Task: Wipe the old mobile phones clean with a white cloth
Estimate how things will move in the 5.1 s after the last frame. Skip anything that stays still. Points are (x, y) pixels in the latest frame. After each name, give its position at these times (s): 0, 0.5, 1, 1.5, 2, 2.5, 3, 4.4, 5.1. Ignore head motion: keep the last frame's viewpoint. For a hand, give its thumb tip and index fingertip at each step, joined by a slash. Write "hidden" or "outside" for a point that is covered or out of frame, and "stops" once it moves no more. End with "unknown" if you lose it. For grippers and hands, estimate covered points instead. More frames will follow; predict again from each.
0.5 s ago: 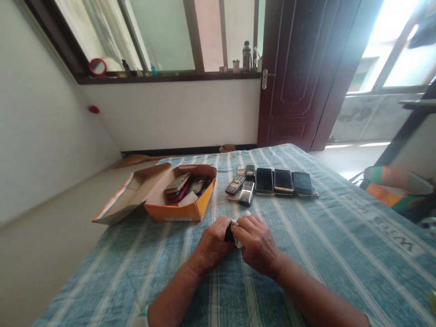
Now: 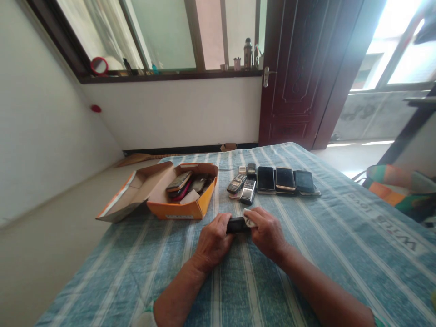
black mobile phone: (236, 225) (236, 227) (236, 227) (236, 228) (235, 227) (235, 228) (231, 232) (230, 232) (234, 233)
white cloth: (249, 222) (247, 224) (247, 225) (247, 225) (244, 227) (244, 227) (237, 237) (239, 236) (243, 230)
left hand: (229, 232)/(233, 220) (230, 234)/(233, 221) (233, 235)/(236, 218) (232, 237)/(236, 218) (232, 231)/(232, 227) (234, 231)/(230, 232) (229, 230)/(230, 235) (233, 235)/(230, 231) (239, 238)/(235, 230)
right hand: (255, 221)/(243, 219) (253, 224)/(242, 222) (253, 225)/(241, 222) (252, 225)/(241, 222) (249, 225)/(239, 226) (247, 223)/(242, 228) (236, 232)/(234, 239) (238, 235)/(238, 240) (246, 229)/(241, 233)

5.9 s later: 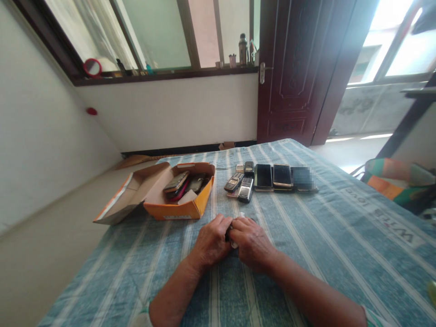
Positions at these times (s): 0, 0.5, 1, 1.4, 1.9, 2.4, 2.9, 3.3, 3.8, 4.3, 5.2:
black mobile phone: (229, 233) (232, 233) (230, 233) (229, 233) (228, 232) (231, 229) (230, 227) (227, 228) (233, 225) (232, 224) (235, 222)
white cloth: (234, 242) (240, 227) (234, 243) (236, 239) (235, 238) (241, 229) (240, 226) (235, 228) (245, 219) (245, 219) (248, 215)
left hand: (234, 237)/(232, 230) (238, 239)/(231, 234) (234, 238)/(232, 229) (237, 239)/(231, 235) (233, 236)/(230, 232) (234, 235)/(228, 233) stops
right hand: (234, 239)/(230, 243) (242, 229)/(240, 231) (233, 239)/(233, 241) (236, 239)/(236, 242) (235, 237)/(234, 241) (242, 229)/(240, 233) (240, 227)/(237, 228) (235, 230)/(232, 233) (248, 219)/(241, 220) (249, 220)/(239, 218) (251, 217)/(240, 214)

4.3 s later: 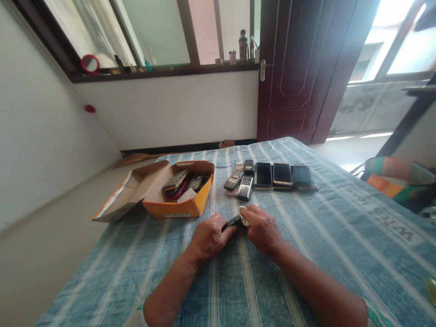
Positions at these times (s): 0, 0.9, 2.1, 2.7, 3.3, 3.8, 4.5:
white cloth: (244, 217) (248, 214) (245, 215) (239, 224) (238, 224) (242, 221) (238, 224)
left hand: (233, 228)/(227, 234) (233, 227)/(226, 232) (237, 233)/(233, 224) (238, 236)/(230, 229) (236, 237)/(230, 218) (237, 236)/(230, 223) (237, 235)/(230, 222)
right hand: (248, 218)/(239, 216) (251, 215)/(239, 212) (247, 215)/(236, 214) (241, 227)/(239, 231) (241, 227)/(238, 231) (246, 223)/(240, 225) (241, 225)/(239, 229)

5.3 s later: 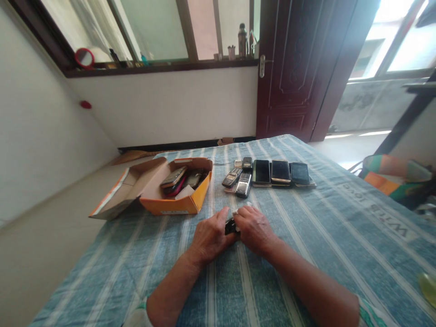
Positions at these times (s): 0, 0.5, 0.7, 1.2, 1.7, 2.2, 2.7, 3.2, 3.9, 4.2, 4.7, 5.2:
white cloth: (236, 220) (235, 220) (238, 221) (238, 220) (234, 226) (237, 220) (237, 217) (230, 214) (247, 212) (249, 210) (237, 218) (240, 217)
left hand: (235, 231)/(228, 210) (235, 232)/(228, 212) (234, 233)/(229, 214) (235, 232)/(229, 217) (230, 234)/(221, 234) (231, 234)/(223, 232) (229, 225)/(224, 224) (224, 220)/(224, 226) (230, 227)/(225, 225) (229, 226)/(225, 225) (231, 223)/(226, 226) (232, 223)/(228, 226)
right hand: (236, 222)/(236, 224) (237, 223)/(234, 225) (239, 223)/(238, 226) (240, 223)/(238, 225) (234, 228)/(233, 230) (239, 221)/(236, 223) (238, 217)/(234, 218) (229, 226)/(229, 231) (251, 212)/(240, 211) (251, 211)/(241, 209) (238, 217)/(237, 224) (243, 213)/(241, 221)

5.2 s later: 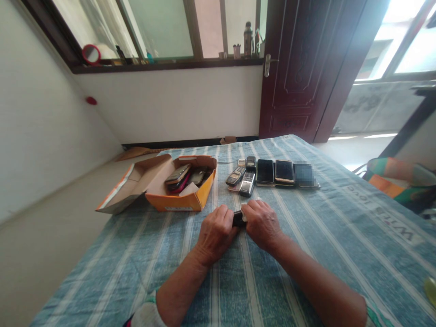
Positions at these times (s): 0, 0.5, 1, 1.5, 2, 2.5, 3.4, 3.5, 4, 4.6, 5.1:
black mobile phone: (238, 219) (236, 219) (240, 218) (238, 216) (235, 218) (237, 217) (235, 211) (235, 211) (236, 209) (232, 209) (231, 209)
white cloth: (244, 215) (240, 217) (250, 209) (248, 208) (238, 211) (240, 210) (244, 205) (245, 206) (248, 205) (243, 205) (241, 207)
left hand: (236, 221)/(232, 224) (238, 220)/(233, 224) (236, 223)/(232, 223) (236, 220)/(231, 219) (234, 220)/(233, 211) (238, 219)/(237, 213) (236, 218)/(233, 207) (235, 218)/(233, 206) (235, 218)/(233, 208) (235, 218)/(233, 209) (238, 219)/(236, 212)
right hand: (247, 211)/(245, 219) (242, 215)/(240, 220) (255, 210)/(245, 210) (252, 208)/(240, 206) (245, 212)/(233, 215) (245, 209)/(235, 214) (250, 208)/(235, 199) (250, 208)/(235, 200) (249, 205)/(238, 198) (248, 209)/(234, 200) (249, 213)/(232, 200)

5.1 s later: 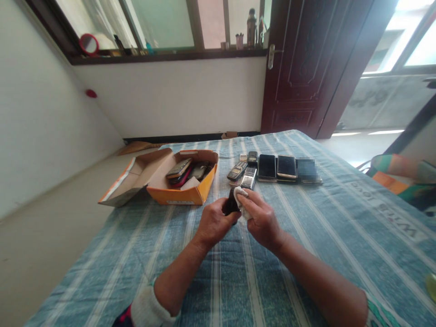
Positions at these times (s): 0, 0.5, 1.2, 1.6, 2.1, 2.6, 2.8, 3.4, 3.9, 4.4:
black mobile phone: (232, 203) (229, 204) (230, 202) (229, 201) (230, 202) (232, 203) (233, 203) (224, 201) (221, 201) (219, 200)
white cloth: (242, 201) (240, 208) (240, 210) (244, 202) (241, 206) (240, 209) (241, 209) (232, 220) (231, 223) (231, 223)
left hand: (238, 213)/(236, 207) (238, 207)/(234, 207) (238, 208)/(233, 206) (235, 209)/(230, 204) (238, 209)/(234, 206) (240, 211)/(239, 205) (236, 205)/(238, 203) (231, 196)/(228, 207) (225, 194)/(224, 205) (223, 192)/(223, 202)
right hand: (250, 208)/(233, 194) (246, 211)/(231, 202) (244, 212)/(230, 206) (252, 207)/(237, 196) (248, 209)/(232, 199) (245, 212)/(232, 203) (245, 212)/(231, 206) (236, 223)/(226, 216) (235, 225)/(225, 218) (234, 226)/(225, 221)

